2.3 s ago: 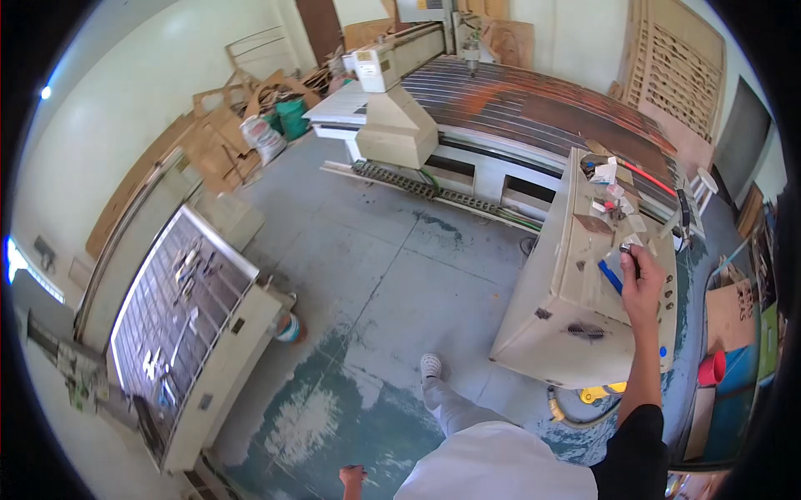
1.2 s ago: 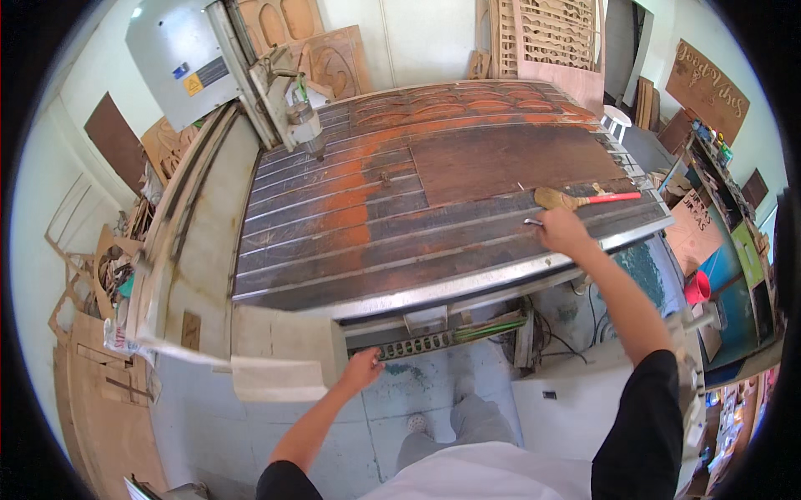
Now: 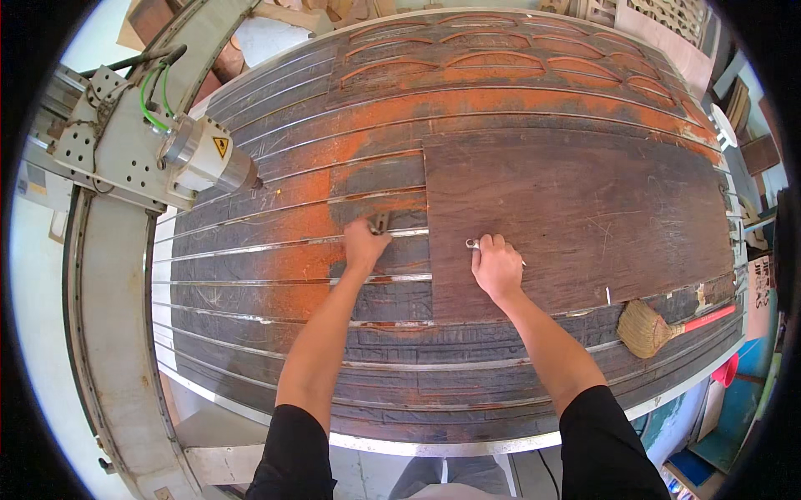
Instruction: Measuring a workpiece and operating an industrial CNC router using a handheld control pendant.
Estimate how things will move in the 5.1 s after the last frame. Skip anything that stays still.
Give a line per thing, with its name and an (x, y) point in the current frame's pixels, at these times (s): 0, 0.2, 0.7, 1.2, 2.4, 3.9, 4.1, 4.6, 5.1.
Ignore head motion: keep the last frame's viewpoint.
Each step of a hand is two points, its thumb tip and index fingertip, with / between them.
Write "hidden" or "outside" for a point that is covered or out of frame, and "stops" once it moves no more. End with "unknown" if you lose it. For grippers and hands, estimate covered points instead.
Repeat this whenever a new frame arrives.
small silver open-end wrench: (488, 249) (488, 249) (489, 247) (485, 246) (485, 241) (494, 245) (485, 237) (492, 241) (418, 203)
slotted metal hold-down clamp: (379, 224) (414, 223) (421, 224) (418, 224) (404, 221) (418, 221) (408, 218) (413, 226) (413, 226)
left hand: (387, 234)/(372, 227) (408, 236)/(398, 221) (416, 228)/(403, 216) (407, 225)/(399, 232) (403, 225)/(386, 226) (403, 223)/(397, 216) (396, 231)/(378, 217) (395, 325)/(374, 296) unknown
right hand: (478, 250)/(488, 249) (477, 251)/(487, 250) (478, 248)/(488, 246) (475, 247)/(485, 245) (490, 234)/(478, 238) (493, 238)/(482, 237) (489, 233)/(477, 233) (501, 240)/(503, 237) (419, 190)/(424, 184)

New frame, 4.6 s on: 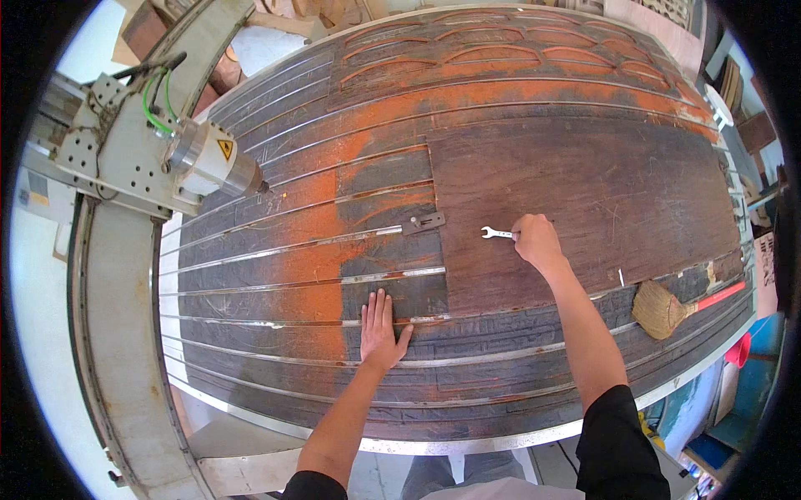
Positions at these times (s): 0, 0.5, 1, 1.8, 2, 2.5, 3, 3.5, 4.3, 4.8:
small silver open-end wrench: (503, 234) (427, 200) (431, 207) (440, 239) (437, 240) (417, 228) (441, 215) (441, 213) (438, 233) (434, 238)
right hand: (512, 232)/(514, 229) (427, 188)/(432, 182) (424, 193)/(426, 184) (441, 250)/(446, 260) (438, 252)/(429, 266) (397, 229)/(391, 226) (452, 222)/(448, 221) (456, 208)/(457, 208) (449, 239)/(458, 243) (435, 250)/(441, 257)

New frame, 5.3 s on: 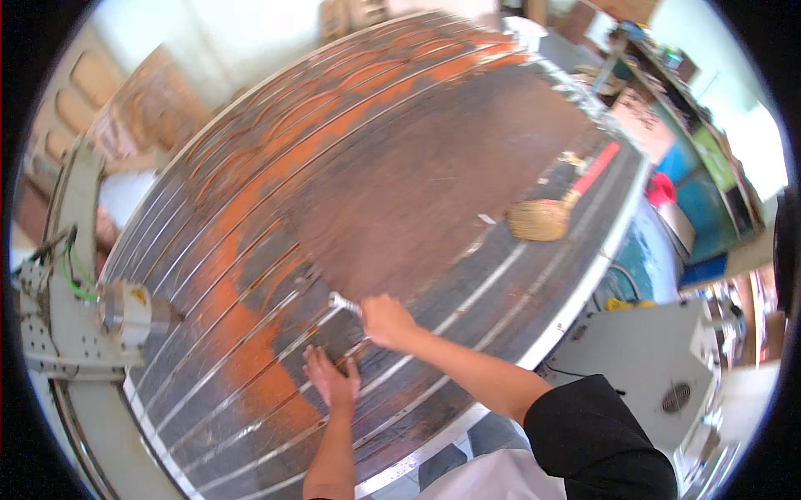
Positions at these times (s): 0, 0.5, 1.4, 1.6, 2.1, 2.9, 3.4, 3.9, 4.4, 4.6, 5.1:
small silver open-end wrench: (349, 305) (562, 478) outside outside (684, 437) (716, 299) (695, 224) (642, 132) (582, 102) (557, 106) (558, 113)
left hand: (350, 360)/(318, 349) (386, 366)/(374, 353) (531, 474)/(525, 473) (536, 480)/(531, 480) (592, 467)/(589, 472) (661, 378)/(661, 382) (673, 277)/(668, 282) (661, 226)/(658, 232) (611, 158)/(610, 171) (602, 156)/(607, 182) (608, 160)/(612, 189)
right hand: (369, 316)/(375, 318) (558, 489)/(558, 490) outside outside (684, 442)/(680, 446) (718, 302)/(717, 306) (699, 226)/(699, 229) (647, 133)/(644, 134) (586, 101)/(583, 103) (561, 102)/(560, 105) (556, 106)/(555, 108)

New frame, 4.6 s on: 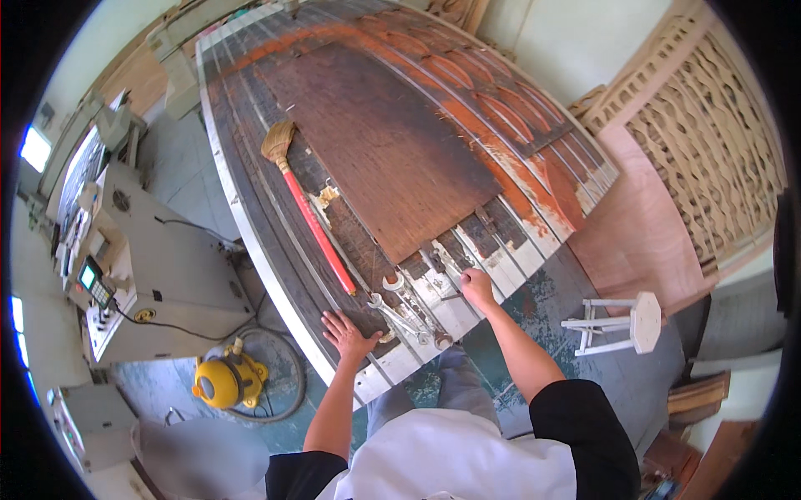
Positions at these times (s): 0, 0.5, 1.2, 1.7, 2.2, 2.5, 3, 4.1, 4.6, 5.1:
small silver open-end wrench: (456, 269) (443, 265) (445, 261) (435, 278) (392, 254) (422, 248) (443, 252) (500, 236) (499, 236) (495, 246)
right hand: (463, 277)/(462, 279) (454, 264)/(453, 266) (455, 259)/(453, 259) (448, 304)/(443, 299) (387, 260)/(392, 257) (404, 226)/(412, 225) (455, 223)/(461, 231) (512, 233)/(518, 242) (509, 237)/(515, 240) (504, 256)/(509, 262)

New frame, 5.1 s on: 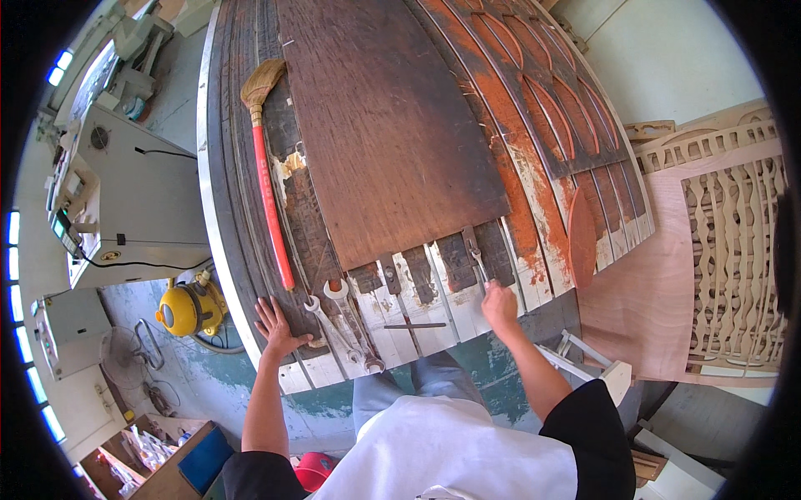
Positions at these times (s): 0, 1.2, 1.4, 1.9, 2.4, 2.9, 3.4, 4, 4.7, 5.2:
small silver open-end wrench: (482, 267) (471, 287) (504, 252) (488, 254) (477, 265) (470, 268) (401, 310) (333, 316) (306, 330) (306, 329)
straw hand broom with red handle: (264, 175) (264, 175) (264, 175) (264, 175) (264, 175) (264, 175) (264, 175) (264, 175) (264, 175) (276, 152)
black CNC control pendant with keypad: (66, 234) (66, 234) (66, 234) (66, 234) (66, 234) (66, 234) (66, 234) (67, 233) (40, 216) (121, 368)
right hand: (488, 284)/(491, 291) (468, 279)/(463, 277) (510, 252)/(515, 257) (491, 255)/(501, 257) (476, 269)/(478, 283) (469, 267)/(453, 273) (406, 324)/(409, 323) (342, 332)/(342, 321) (303, 350)/(307, 339) (311, 237)/(319, 229)

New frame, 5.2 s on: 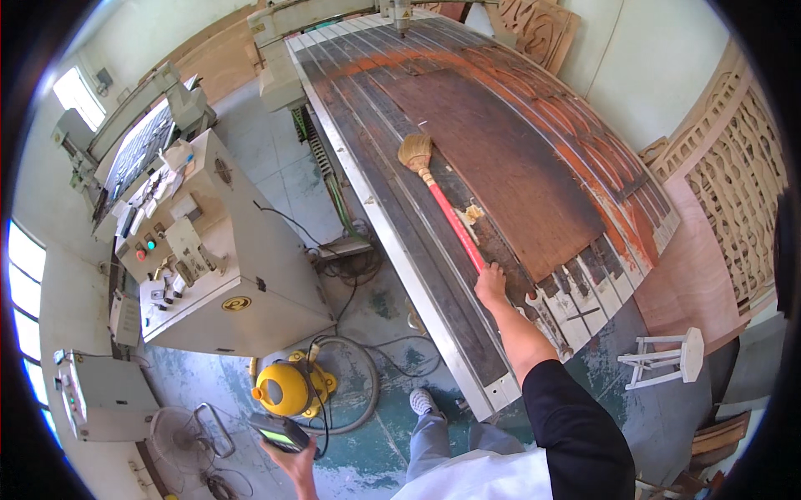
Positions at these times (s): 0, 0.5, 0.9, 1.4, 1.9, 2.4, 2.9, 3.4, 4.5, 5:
straw hand broom with red handle: (444, 207) (438, 260) (438, 260) (446, 257) (429, 255) (383, 330) (379, 330) (385, 325) (374, 339) (374, 339)
black CNC control pendant with keypad: (280, 434) (364, 447) (497, 418) outside outside outside (299, 486) (296, 474) (171, 308) (169, 223)
left hand: (310, 440)/(268, 428) (393, 430)/(333, 434) (471, 412)/(432, 410) outside unknown
right hand: (478, 277)/(482, 269) (457, 362)/(456, 335) (472, 414)/(466, 385) (479, 319)/(486, 309) (463, 321)/(468, 313) (416, 341)/(414, 335) (406, 317)/(406, 315) (409, 330)/(408, 321) (204, 319)/(199, 292) (186, 237)/(192, 215)

